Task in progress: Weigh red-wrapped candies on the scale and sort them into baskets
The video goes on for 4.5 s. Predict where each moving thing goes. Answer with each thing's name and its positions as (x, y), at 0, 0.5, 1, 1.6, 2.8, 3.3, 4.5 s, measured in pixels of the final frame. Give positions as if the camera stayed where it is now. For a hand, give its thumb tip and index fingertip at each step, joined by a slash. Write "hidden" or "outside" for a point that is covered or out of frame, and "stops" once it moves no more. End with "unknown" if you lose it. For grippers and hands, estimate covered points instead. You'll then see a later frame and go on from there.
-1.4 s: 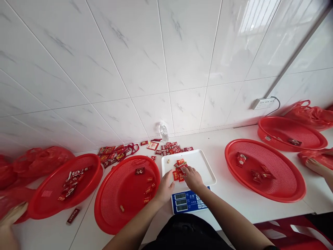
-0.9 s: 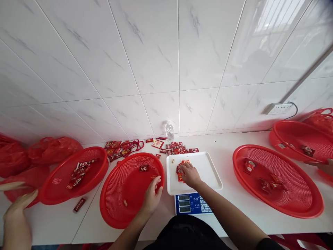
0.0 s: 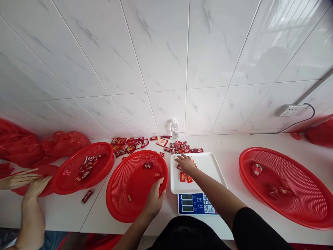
small handful of red-wrapped candies: (153, 172) (153, 172) (153, 172) (153, 172) (153, 172) (153, 172) (156, 181)
left hand: (164, 190)/(163, 179) (155, 197)/(155, 186) (160, 192)/(160, 183) (153, 194)/(152, 185) (162, 183)/(163, 181) (176, 191)/(178, 183) (157, 171)/(156, 167)
right hand: (181, 164)/(175, 160) (185, 160)/(183, 159) (198, 173)/(196, 170) (199, 184)/(197, 179) (189, 183)/(185, 176) (189, 186)/(188, 189) (200, 203)/(199, 201)

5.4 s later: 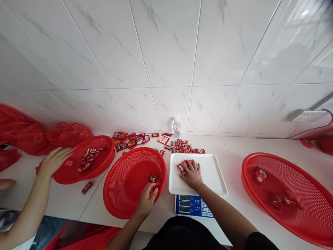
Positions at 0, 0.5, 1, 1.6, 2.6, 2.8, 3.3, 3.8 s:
bunch of red-wrapped candies: (186, 167) (187, 170) (194, 163) (213, 180) (196, 179) (193, 176) (195, 177) (199, 178)
left hand: (156, 189)/(157, 183) (163, 196)/(163, 191) (166, 195)/(167, 189) (197, 181)/(194, 166) (193, 179)/(192, 177) (187, 175)/(188, 173) (192, 172)/(192, 169) (198, 168)/(198, 164)
right hand: (181, 175)/(182, 165) (185, 172)/(182, 168) (193, 160)/(193, 164) (213, 172)/(209, 177) (195, 171)/(193, 172) (193, 168)/(191, 170) (196, 167)/(192, 169) (201, 168)/(198, 168)

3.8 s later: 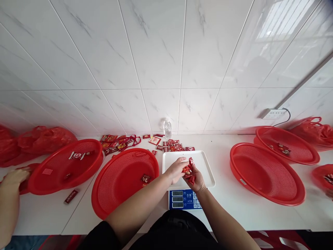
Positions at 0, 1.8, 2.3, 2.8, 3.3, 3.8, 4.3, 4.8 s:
red plastic mesh basket: (125, 183) (125, 183) (125, 183) (127, 186) (157, 153) (186, 149) (151, 150) (131, 198)
bunch of red-wrapped candies: (189, 172) (254, 177) stops
left hand: (188, 162)/(188, 159) (150, 186)/(149, 184) (142, 222)/(146, 231) (136, 207)/(137, 207) (149, 182)/(146, 177) (161, 167)/(158, 159) (139, 182)/(138, 177) (109, 222)/(109, 229)
right hand: (191, 163)/(188, 163) (281, 184)/(270, 180) (218, 176)/(211, 172) (209, 177)/(202, 173) (212, 179)/(205, 175) (215, 181)/(208, 177) (209, 180)/(203, 178) (203, 180)/(198, 178)

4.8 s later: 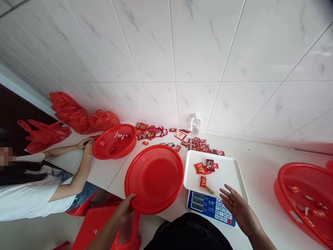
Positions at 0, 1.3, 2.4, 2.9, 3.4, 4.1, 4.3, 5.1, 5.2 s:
single red candy packet: (145, 143) (143, 136) hidden hidden hidden hidden hidden hidden hidden
left hand: (138, 193)/(137, 198) (146, 140)/(147, 140) (211, 180)/(211, 164) (216, 188)/(218, 182) (212, 182)/(210, 173) (211, 177)/(208, 170) (214, 177)/(213, 169) (205, 163)/(209, 168) (204, 163)/(207, 166)
right hand: (233, 189)/(225, 185) (216, 177)/(215, 176) (243, 192)/(234, 186) (213, 167)/(210, 159) (217, 187)/(211, 171) (214, 180)/(214, 167) (212, 179)/(211, 167) (204, 178)/(200, 169) (202, 178)/(197, 169)

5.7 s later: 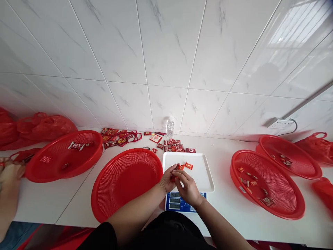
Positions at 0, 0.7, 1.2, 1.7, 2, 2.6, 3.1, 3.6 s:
small handful of red-wrapped candies: (176, 174) (173, 176) (179, 180) (155, 181) (144, 186) (126, 185) (76, 162) (77, 161)
left hand: (176, 164)/(178, 165) (173, 168)/(174, 169) (180, 169)/(182, 171) (155, 172)/(158, 173) (142, 177)/(146, 177) (119, 178)/(124, 177) (66, 159)/(70, 157) unknown
right hand: (178, 180)/(171, 173) (191, 172)/(190, 169) (186, 171)/(185, 168) (188, 182)/(185, 184) (187, 169)/(185, 168) (181, 174)/(181, 174) (177, 194)/(179, 194) (173, 196)/(174, 196)

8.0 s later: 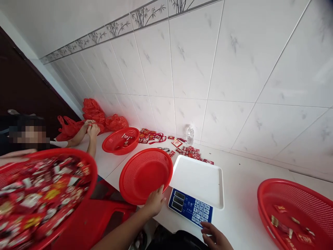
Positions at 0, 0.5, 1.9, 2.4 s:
left hand: (166, 199)/(165, 185) (165, 194)/(166, 187) (146, 174)/(145, 165) (137, 164)/(140, 158)
right hand: (202, 232)/(200, 226) (207, 229)/(203, 222) (199, 221)/(197, 214) (181, 208)/(180, 202)

